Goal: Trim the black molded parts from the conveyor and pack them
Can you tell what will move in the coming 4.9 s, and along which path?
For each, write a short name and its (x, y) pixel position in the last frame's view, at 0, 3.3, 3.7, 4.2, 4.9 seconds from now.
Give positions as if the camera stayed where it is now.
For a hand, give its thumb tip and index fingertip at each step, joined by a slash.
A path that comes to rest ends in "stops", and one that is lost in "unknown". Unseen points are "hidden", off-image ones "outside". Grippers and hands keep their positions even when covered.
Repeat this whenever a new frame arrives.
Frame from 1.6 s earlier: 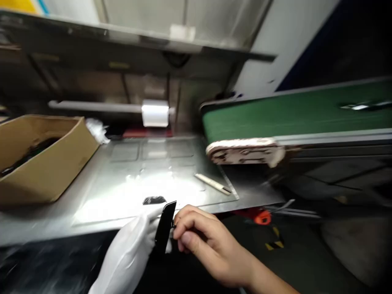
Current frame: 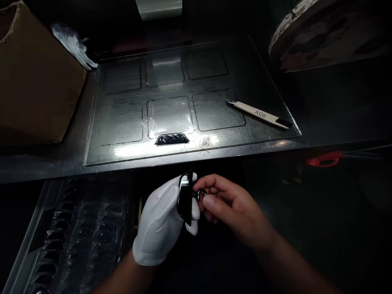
glossy black molded part: (186, 198) hidden (152, 210) (157, 213) (153, 205)
cream utility knife marked A06: (260, 114) (245, 110) (194, 199) (176, 199) (173, 216)
right hand: (200, 196)/(193, 191) (253, 115)/(239, 110) (179, 205)/(163, 200) (179, 206)/(171, 207) (178, 220)/(165, 216)

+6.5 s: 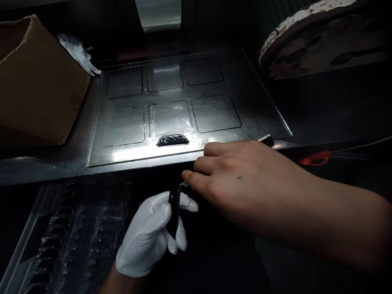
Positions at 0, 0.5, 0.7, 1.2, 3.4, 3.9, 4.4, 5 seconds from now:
glossy black molded part: (174, 212) (162, 200) (149, 196) (149, 200) hidden hidden hidden (193, 200)
cream utility knife marked A06: (227, 160) (187, 179) (185, 193) (182, 199) (259, 109) stops
red air blow gun: (315, 158) (315, 158) (315, 158) (315, 158) hidden (261, 200) (290, 207) (365, 174)
left hand: (174, 198)/(194, 208) (157, 199)/(167, 189) (142, 197)/(148, 184) (146, 203)/(148, 189) (189, 180)/(189, 179) (195, 182)/(194, 179) (193, 182)/(189, 176) (202, 195)/(199, 188)
right hand: (205, 185)/(195, 185) (199, 182)/(203, 188) (195, 193)/(197, 198) (200, 198)/(196, 205) unknown

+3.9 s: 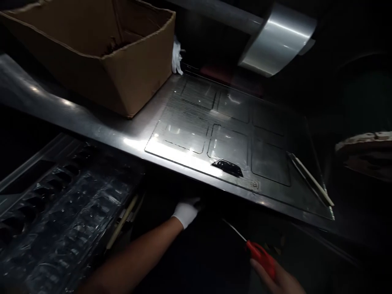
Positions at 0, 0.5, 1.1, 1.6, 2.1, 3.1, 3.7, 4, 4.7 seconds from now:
glossy black molded part: hidden hidden (220, 231) (222, 210) (229, 179) (224, 154) stops
cream utility knife marked A06: (311, 180) (311, 180) (311, 180) (311, 180) (311, 180) (308, 174) (236, 159) (252, 163) (319, 181)
red air blow gun: (261, 257) (297, 282) (382, 289) (340, 250) stops
left hand: (203, 205)/(201, 201) (203, 204)/(199, 196) (244, 236)/(232, 223) (243, 221)/(238, 202) (232, 215)/(224, 185) (226, 160)/(218, 156) (216, 155)/(218, 153) (217, 154)/(220, 150) (235, 165)/(242, 173)
right hand: (253, 263)/(250, 256) (289, 287)/(283, 287) (356, 267)/(357, 263) (269, 231)/(260, 223) (252, 190)/(247, 192) (310, 180)/(305, 171) (246, 162)/(235, 157) (266, 168)/(253, 164) (324, 193)/(316, 178)

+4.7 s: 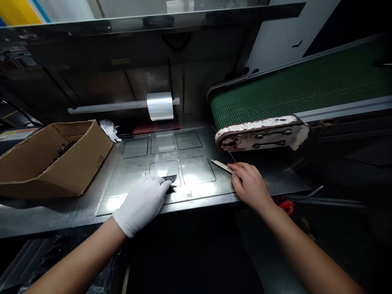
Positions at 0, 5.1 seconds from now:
left hand: (162, 189)/(172, 191) (169, 180)/(172, 183)
right hand: (234, 173)/(226, 165) (280, 149)/(285, 158)

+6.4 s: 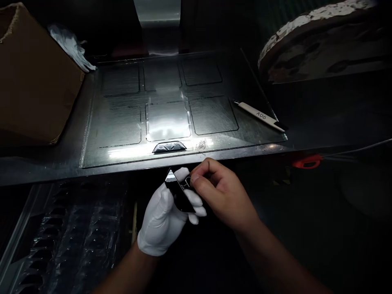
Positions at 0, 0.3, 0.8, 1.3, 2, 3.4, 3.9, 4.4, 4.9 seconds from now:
glossy black molded part: (179, 192) (179, 200) (179, 203) (182, 206) (178, 192) hidden (153, 212) (158, 216) (159, 217)
cream utility knife marked A06: (260, 115) (260, 115) (260, 115) (260, 115) (260, 115) (249, 106) (186, 198) (174, 200) (175, 201)
left hand: (167, 186)/(185, 171) (166, 198)/(186, 177) (150, 192)/(192, 180) (169, 196)/(195, 182) (188, 197)/(183, 182) unknown
right hand: (192, 178)/(194, 181) (193, 185)/(193, 187) (203, 205)/(193, 204) (204, 206)/(198, 211) (190, 198)/(192, 201) (255, 106)/(248, 98) (196, 211)/(176, 203) (178, 210)/(167, 208) (182, 211)/(166, 205)

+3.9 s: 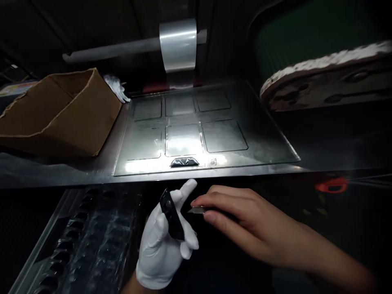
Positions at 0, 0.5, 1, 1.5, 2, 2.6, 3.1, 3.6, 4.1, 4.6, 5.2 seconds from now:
glossy black molded part: (172, 215) (175, 220) (176, 221) (177, 220) (176, 218) (182, 228) (184, 226) (184, 226) (187, 229) (168, 210) (165, 213)
cream utility knife marked A06: (199, 210) (187, 210) (188, 212) (191, 216) (194, 222) (191, 206) (192, 201) (235, 186) (243, 182) (200, 203) (191, 215)
left hand: (162, 211)/(180, 194) (165, 215)/(188, 198) (167, 214)/(189, 200) (169, 212)/(189, 202) (168, 209)/(189, 198) (180, 225)/(196, 216) (185, 221)/(199, 216) (183, 213)/(202, 221) (187, 214)/(204, 230) (164, 208)/(171, 197) (161, 211)/(167, 199)
right hand: (208, 218)/(191, 210) (193, 218)/(182, 215) (196, 219)/(182, 212) (199, 223)/(191, 225) (203, 231)/(185, 216) (205, 211)/(189, 200) (204, 206)/(195, 199) (215, 206)/(212, 210) (198, 218)/(212, 229) (208, 211)/(201, 207) (207, 217)/(200, 219)

